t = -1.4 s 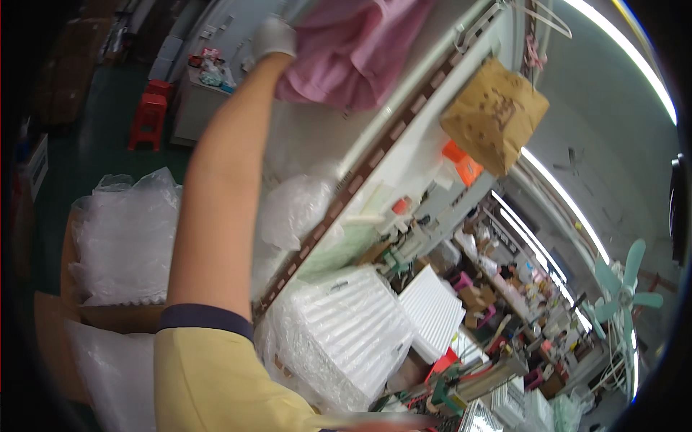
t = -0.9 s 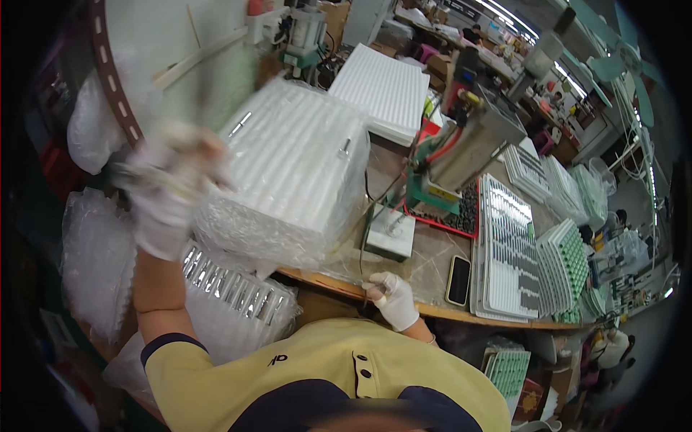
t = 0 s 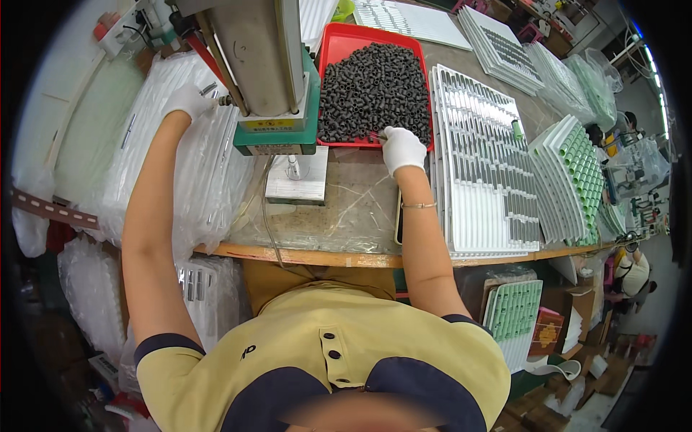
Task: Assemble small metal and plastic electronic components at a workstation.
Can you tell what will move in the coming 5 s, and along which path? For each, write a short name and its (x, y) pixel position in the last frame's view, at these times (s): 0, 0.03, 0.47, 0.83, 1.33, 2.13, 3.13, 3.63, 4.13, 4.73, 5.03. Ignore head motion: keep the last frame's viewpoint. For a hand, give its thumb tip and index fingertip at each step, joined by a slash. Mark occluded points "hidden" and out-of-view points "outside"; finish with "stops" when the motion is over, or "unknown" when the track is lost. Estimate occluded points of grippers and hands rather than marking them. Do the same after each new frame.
metal tweezers: (376, 136) (376, 136) (382, 139) (350, 203) (411, 221) hidden (332, 213) (312, 157) (334, 180) (347, 213) (403, 160)
shiny silver tube: (208, 89) (208, 88) (198, 75) (262, 204) (309, 223) (294, 214) (293, 216) (287, 152) (262, 194) (222, 183) (113, 130)
shiny silver tube: (225, 100) (225, 100) (212, 82) (291, 198) (334, 216) (323, 210) (315, 212) (298, 150) (275, 190) hidden hidden
gray metal insert tube: hidden hidden hidden hidden hidden (508, 211) (329, 204) (319, 147) (343, 184) (364, 212) hidden
left hand: (211, 102)/(201, 99) (212, 102)/(201, 99) (212, 90)/(207, 91) (285, 207)/(280, 195) (330, 227)/(328, 222) (324, 220)/(321, 209) (323, 219)/(317, 206) (292, 159)/(288, 148) (277, 201)/(285, 195) (226, 194)/(224, 175) (124, 136)/(115, 138)
right hand: (388, 140)/(388, 138) (388, 140)/(387, 138) (395, 141)/(394, 141) (373, 209)/(371, 204) (432, 231)/(428, 223) (507, 211)/(512, 211) (332, 215)/(334, 199) (312, 166)/(320, 158) (320, 187)/(331, 168) (346, 219)/(350, 197) (404, 162)/(407, 158)

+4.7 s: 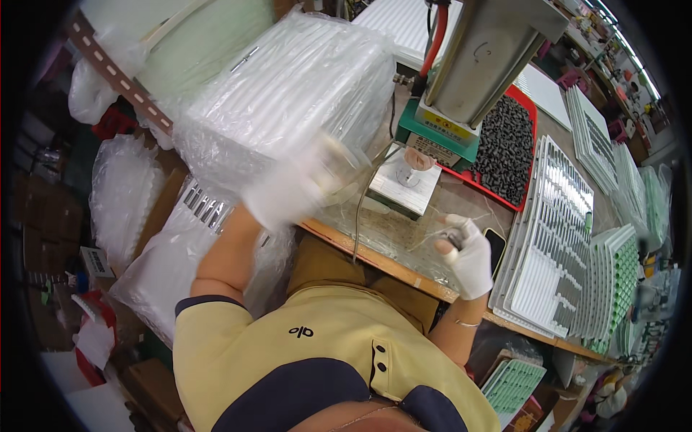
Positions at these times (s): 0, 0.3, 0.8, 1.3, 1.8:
metal tweezers: (438, 234) (492, 205) (484, 182) (468, 204) (453, 232)
shiny silver tube: (337, 154) (215, 56) (186, 41) (409, 190) (416, 222)
shiny silver tube: (244, 58) (223, 49) (202, 41) (441, 195) (449, 230)
left hand: (338, 167)/(341, 147) (225, 66)/(214, 64) (204, 43)/(207, 49) (423, 207)/(421, 193) (429, 228)/(429, 215)
right hand: (436, 239)/(446, 221) (493, 208)/(495, 205) (497, 200)/(497, 197) (483, 215)/(482, 206) (468, 240)/(464, 233)

